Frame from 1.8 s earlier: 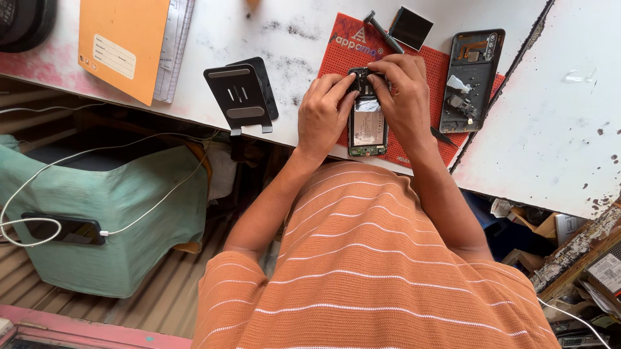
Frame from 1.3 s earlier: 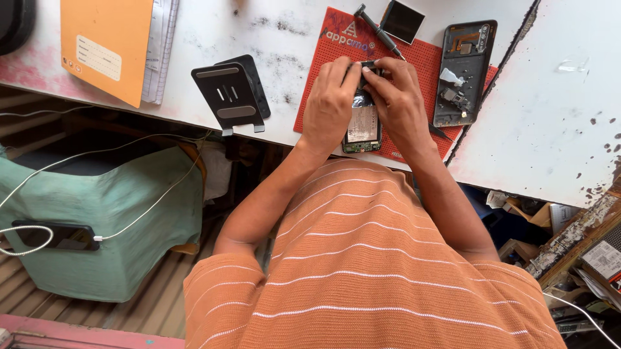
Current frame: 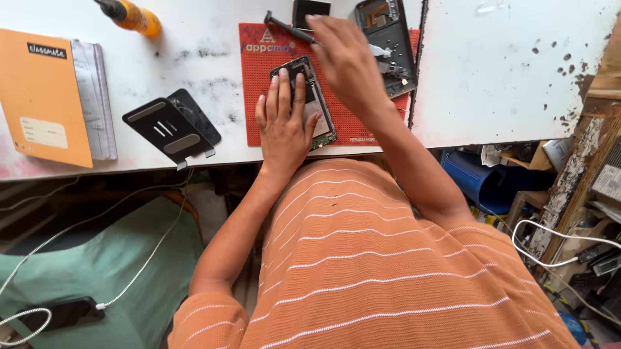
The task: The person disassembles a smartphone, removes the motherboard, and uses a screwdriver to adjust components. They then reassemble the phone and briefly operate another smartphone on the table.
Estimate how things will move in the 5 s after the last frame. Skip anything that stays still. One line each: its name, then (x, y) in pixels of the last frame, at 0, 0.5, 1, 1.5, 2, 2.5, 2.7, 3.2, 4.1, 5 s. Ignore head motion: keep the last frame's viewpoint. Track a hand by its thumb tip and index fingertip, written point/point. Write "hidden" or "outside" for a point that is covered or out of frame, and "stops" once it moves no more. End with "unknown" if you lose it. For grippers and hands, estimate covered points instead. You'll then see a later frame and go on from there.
dark precision screwdriver: (293, 30) (364, 19) (432, 37) (432, 32) (407, 28) (395, 20) (359, 24) (297, 45) (312, 38) (302, 46)
right hand: (318, 46)/(315, 22) (357, 37)/(358, 19) (417, 42)/(458, 31) (417, 38)/(466, 28) (396, 31)/(400, 27) (387, 33)/(392, 30) (346, 41)/(349, 35) (285, 59)/(286, 50) (292, 51)/(310, 31) (286, 57)/(293, 42)

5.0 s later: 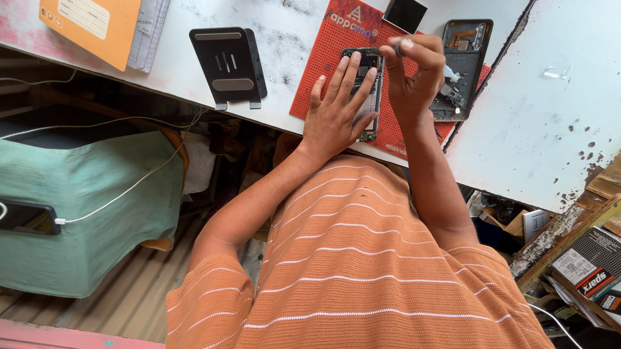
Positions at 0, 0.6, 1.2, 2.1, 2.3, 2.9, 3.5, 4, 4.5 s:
dark precision screwdriver: (396, 48) (390, 45) (386, 58) (413, 44) (521, 39) (516, 40) (480, 45) (478, 34) (358, 63)
left hand: (377, 113)/(373, 73) (378, 114)/(374, 73) (378, 111)/(372, 72) (378, 116)/(375, 74) (376, 117)/(372, 75) (378, 118)/(375, 76) (376, 118)/(371, 77) (374, 117)/(370, 81) (373, 115)/(364, 85)
right hand: (386, 52)/(407, 42) (389, 53)/(410, 45) (374, 57)/(401, 49) (404, 47)/(439, 33) (520, 37)/(564, 35) (519, 38)/(559, 35) (469, 49)/(477, 47) (467, 43)/(474, 43) (355, 75)/(370, 68)

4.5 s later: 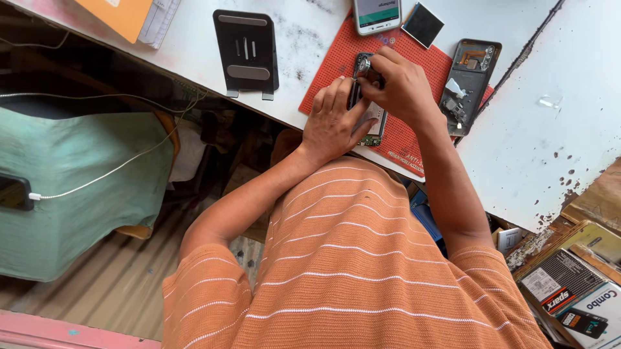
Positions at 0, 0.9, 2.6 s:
dark precision screwdriver: (365, 68) (393, 73) (378, 70)
right hand: (361, 80)/(376, 75) (383, 80)/(414, 70) (361, 85)/(386, 75)

